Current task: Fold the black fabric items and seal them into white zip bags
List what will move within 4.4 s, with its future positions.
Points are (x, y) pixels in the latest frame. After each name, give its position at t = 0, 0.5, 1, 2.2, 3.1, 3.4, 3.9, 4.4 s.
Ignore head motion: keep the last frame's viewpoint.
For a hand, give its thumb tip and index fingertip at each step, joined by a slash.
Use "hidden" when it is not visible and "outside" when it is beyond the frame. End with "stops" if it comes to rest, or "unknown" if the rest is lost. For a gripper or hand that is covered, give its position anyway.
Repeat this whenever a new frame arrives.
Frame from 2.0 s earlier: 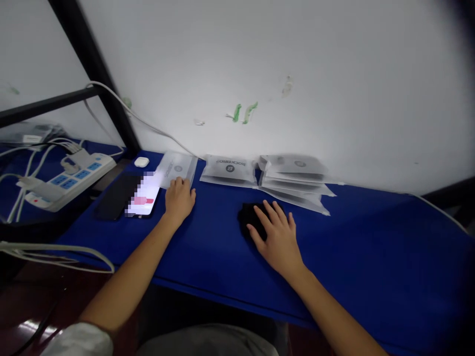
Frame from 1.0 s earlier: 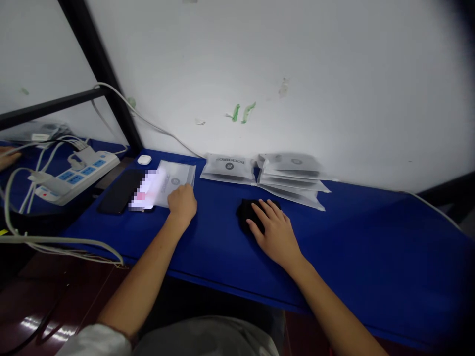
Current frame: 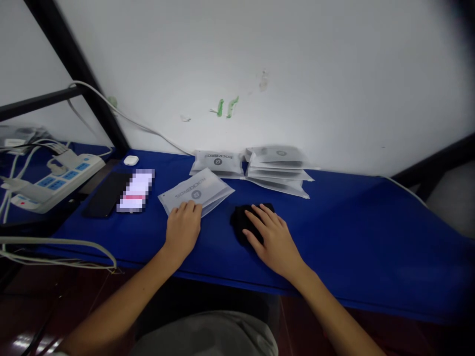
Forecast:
white zip bag: (197, 194) (205, 201) (204, 209) (199, 203) (201, 203) (199, 202) (193, 202) (195, 204)
black fabric item: (251, 222) (263, 222) (263, 222) (251, 221) (233, 240) (232, 240) (229, 248) (224, 268)
left hand: (195, 211)/(198, 213) (199, 212)/(201, 215) (182, 223)/(192, 210) (198, 212)/(195, 215) (202, 215)/(200, 218) (201, 216)/(199, 218) (193, 219)/(197, 217) (192, 217)/(199, 212)
right hand: (247, 229)/(246, 212) (218, 225)/(210, 219) (217, 232)/(207, 221) (252, 227)/(251, 211) (231, 256)/(224, 232) (230, 257)/(222, 234) (225, 279)/(219, 241) (237, 288)/(213, 258)

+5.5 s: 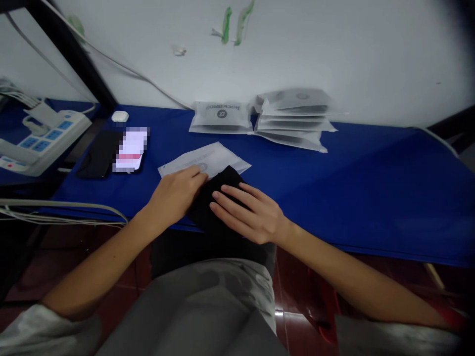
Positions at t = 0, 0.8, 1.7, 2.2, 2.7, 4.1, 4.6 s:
white zip bag: (204, 163) (197, 151) (196, 152) (197, 158) (209, 160) (205, 169) (218, 164)
black fabric item: (220, 203) (217, 195) (212, 187) (209, 181) hidden (212, 178) (223, 156)
left hand: (202, 180)/(204, 182) (210, 170)/(209, 175) (209, 170)/(213, 171) (199, 183)/(204, 175) (212, 181)/(223, 177) (175, 187)/(188, 183) (177, 158)/(172, 149)
right hand: (228, 214)/(208, 211) (216, 199)/(205, 194) (212, 181)/(205, 178) (211, 171)/(204, 168) (212, 177)/(189, 177) (244, 183)/(237, 179) (266, 153)/(265, 160)

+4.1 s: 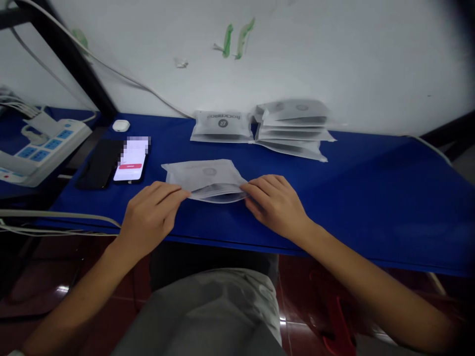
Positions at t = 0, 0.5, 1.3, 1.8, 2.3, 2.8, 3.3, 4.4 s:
white zip bag: (208, 180) (222, 177) (223, 176) (233, 172) (229, 177) (228, 177) (230, 177) (227, 187)
black fabric item: (215, 190) (227, 169) hidden hidden hidden hidden hidden hidden
left hand: (178, 200)/(192, 196) (181, 171)/(176, 161) (184, 168)/(187, 166) (186, 170)/(190, 172) (186, 174)/(190, 174) (194, 175)/(199, 169) (187, 170)/(198, 168) (192, 204)/(188, 182)
right hand: (247, 194)/(240, 190) (271, 167)/(270, 174) (214, 169)/(206, 157) (194, 166)/(195, 171) (214, 167)/(214, 174) (220, 165)/(216, 171) (254, 167)/(247, 173) (270, 195)/(268, 188)

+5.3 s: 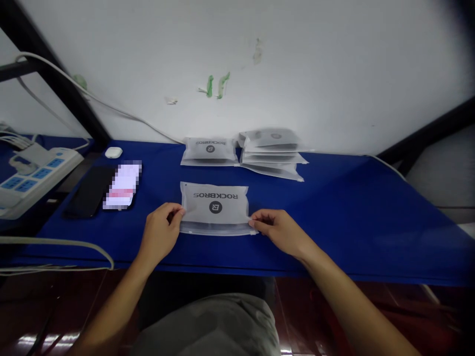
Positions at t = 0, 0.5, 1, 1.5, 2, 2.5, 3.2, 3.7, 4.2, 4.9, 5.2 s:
white zip bag: (215, 209) (219, 177) (212, 131) (211, 135) (210, 139) (209, 140) stops
white zip bag: (273, 137) (273, 137) (273, 137) (273, 137) (273, 137) (273, 137) (273, 137) (274, 137) (272, 138) (276, 139) (285, 138)
left hand: (182, 210)/(185, 212) (184, 178)/(187, 181) (181, 136)/(185, 138) (185, 138)/(187, 140) (184, 142)/(186, 145) (185, 144)/(183, 139) (219, 195)/(216, 183) (218, 194)/(216, 183) (244, 167)/(246, 161) (256, 147)/(260, 150) (262, 131)/(268, 135)
right hand: (248, 221)/(251, 228) (253, 188)/(256, 196) (243, 144)/(243, 149) (239, 144)/(236, 147) (239, 148)/(237, 150) (236, 149)/(234, 147) (231, 194)/(228, 183) (278, 154)/(274, 147) (293, 152)/(287, 146) (307, 149)/(299, 154) (321, 141)/(311, 150)

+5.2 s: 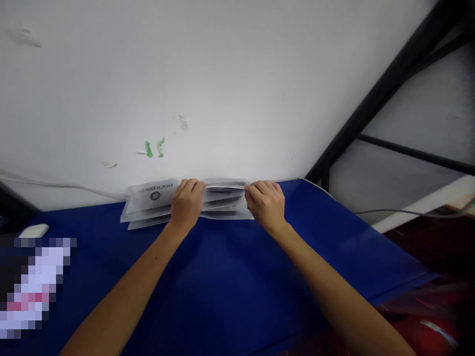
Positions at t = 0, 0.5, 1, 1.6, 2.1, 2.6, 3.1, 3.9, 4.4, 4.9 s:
white zip bag: (224, 185) (175, 242) (150, 272) (151, 271) (147, 271) (139, 269) (135, 276) (140, 261) (149, 244) (155, 240)
left hand: (198, 186)/(206, 187) (137, 252)/(149, 250) (108, 309)/(120, 283) (108, 319)/(121, 310) (105, 309)/(113, 300) (135, 300)/(147, 291) (151, 301)/(156, 295) (181, 275)/(183, 277) (181, 257)/(186, 259) (167, 257)/(167, 260)
right hand: (249, 187)/(246, 194) (212, 243)/(203, 246) (188, 284)/(178, 280) (193, 279)/(186, 280) (195, 274)/(189, 275) (194, 280)/(184, 280) (190, 285)/(184, 287) (191, 271)/(189, 277) (195, 252)/(196, 260) (199, 250)/(200, 256)

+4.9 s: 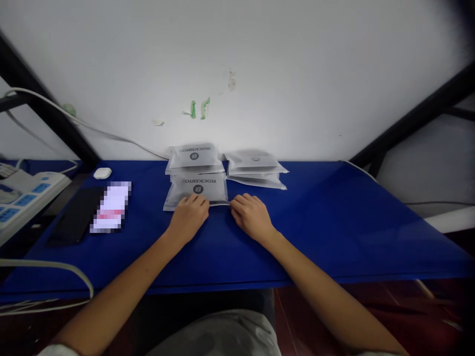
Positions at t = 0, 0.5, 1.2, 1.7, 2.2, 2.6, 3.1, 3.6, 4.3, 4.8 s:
white zip bag: (197, 191) (197, 193) (198, 198) (198, 197) (198, 202) (196, 194) (143, 140) (142, 161) (140, 191) (139, 192)
black fabric item: hidden hidden hidden hidden hidden (196, 221) (188, 210) (188, 210) (190, 209) (200, 219)
left hand: (207, 206)/(205, 209) (188, 211)/(189, 215) (172, 222)/(171, 222) (173, 181)/(173, 183) (171, 182)/(172, 184) (159, 172)/(160, 172) (75, 136)/(74, 135) unknown
right hand: (233, 206)/(233, 212) (233, 209)/(232, 213) (239, 211)/(237, 214) (224, 184)/(222, 188) (224, 181)/(227, 187) (238, 174)/(239, 180) (238, 173)/(235, 172) (214, 206)/(210, 203) (217, 206)/(210, 196) (216, 237)/(212, 236)

